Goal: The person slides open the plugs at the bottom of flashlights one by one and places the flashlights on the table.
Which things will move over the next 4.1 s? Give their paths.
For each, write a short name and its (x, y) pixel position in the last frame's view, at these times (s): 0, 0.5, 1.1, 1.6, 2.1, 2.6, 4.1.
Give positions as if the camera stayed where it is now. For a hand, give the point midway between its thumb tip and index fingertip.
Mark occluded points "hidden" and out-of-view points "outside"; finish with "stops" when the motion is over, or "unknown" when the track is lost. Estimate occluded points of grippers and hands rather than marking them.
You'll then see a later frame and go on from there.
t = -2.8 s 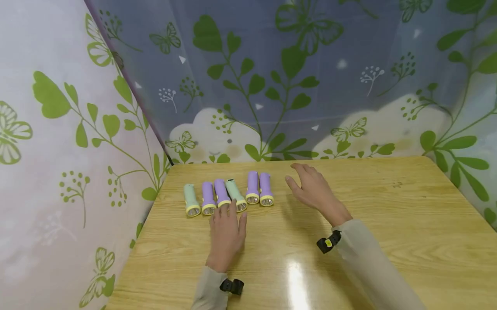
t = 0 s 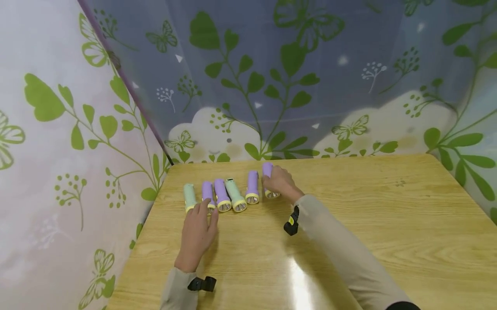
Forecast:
purple flashlight with yellow rim: (269, 180) (271, 173) (278, 170) (283, 168) (286, 171) (285, 174) (284, 177)
left hand: (216, 201) (228, 188) (246, 178) (261, 169) (273, 162) (278, 159) (279, 161)
right hand: (266, 178) (270, 169) (277, 164) (280, 165) (284, 168) (283, 172) (281, 174)

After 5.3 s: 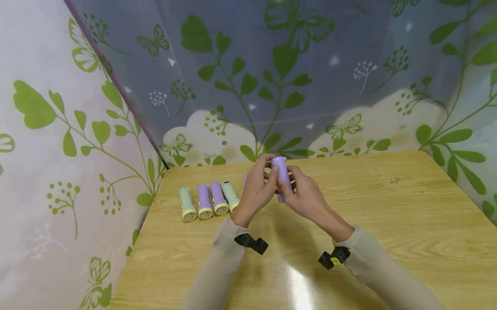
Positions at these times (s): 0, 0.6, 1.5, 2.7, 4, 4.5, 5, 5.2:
purple flashlight with yellow rim: (282, 178) (281, 179) (280, 179) (292, 177) (312, 183) stops
left hand: (277, 161) (277, 161) (278, 162) (290, 160) (304, 173) (307, 177) stops
right hand: (279, 175) (278, 175) (278, 176) (288, 173) (309, 182) (312, 184) stops

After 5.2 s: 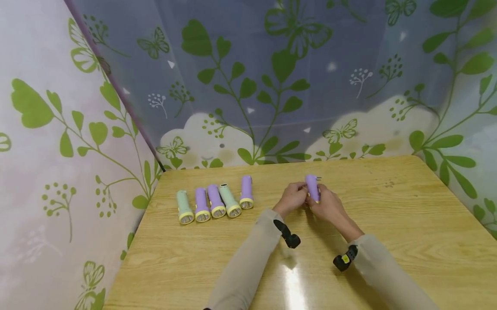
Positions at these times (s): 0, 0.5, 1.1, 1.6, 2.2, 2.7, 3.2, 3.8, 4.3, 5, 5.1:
left hand: (305, 183) (306, 186) (307, 188) (307, 188) (305, 187) (292, 175) (264, 170) (236, 174) (226, 183) (220, 192) (219, 192)
right hand: (310, 188) (310, 191) (311, 191) (312, 191) (316, 183) (311, 167) (297, 162) (272, 167) (259, 174) (249, 185) (247, 187)

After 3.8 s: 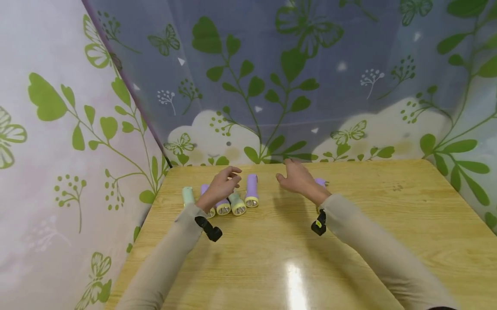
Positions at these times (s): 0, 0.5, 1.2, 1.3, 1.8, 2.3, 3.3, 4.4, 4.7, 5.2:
purple flashlight with yellow rim: (252, 190) (252, 190) (252, 189) (252, 189) (253, 190) (255, 189) (261, 189) (268, 178) (270, 177) (274, 177)
left hand: (242, 173) (232, 181) (226, 190) (224, 190) (220, 194) (221, 193) (226, 191) (245, 173) (254, 167) (261, 161)
right hand: (278, 167) (265, 173) (254, 184) (253, 186) (252, 188) (256, 188) (260, 187) (266, 174) (269, 173) (273, 173)

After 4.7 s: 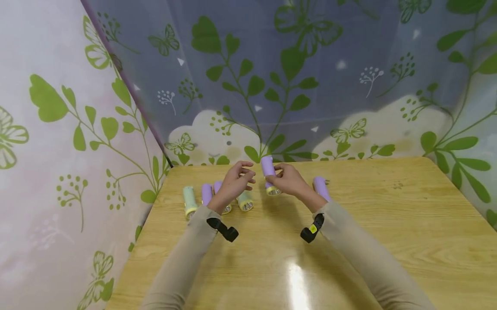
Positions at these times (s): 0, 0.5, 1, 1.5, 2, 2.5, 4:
purple flashlight with yellow rim: (269, 176) (273, 176) (280, 176) (284, 177) stops
left hand: (254, 167) (261, 160) (271, 160) (276, 161) (278, 162) stops
right hand: (269, 172) (273, 172) (279, 173) (283, 175) (284, 175) stops

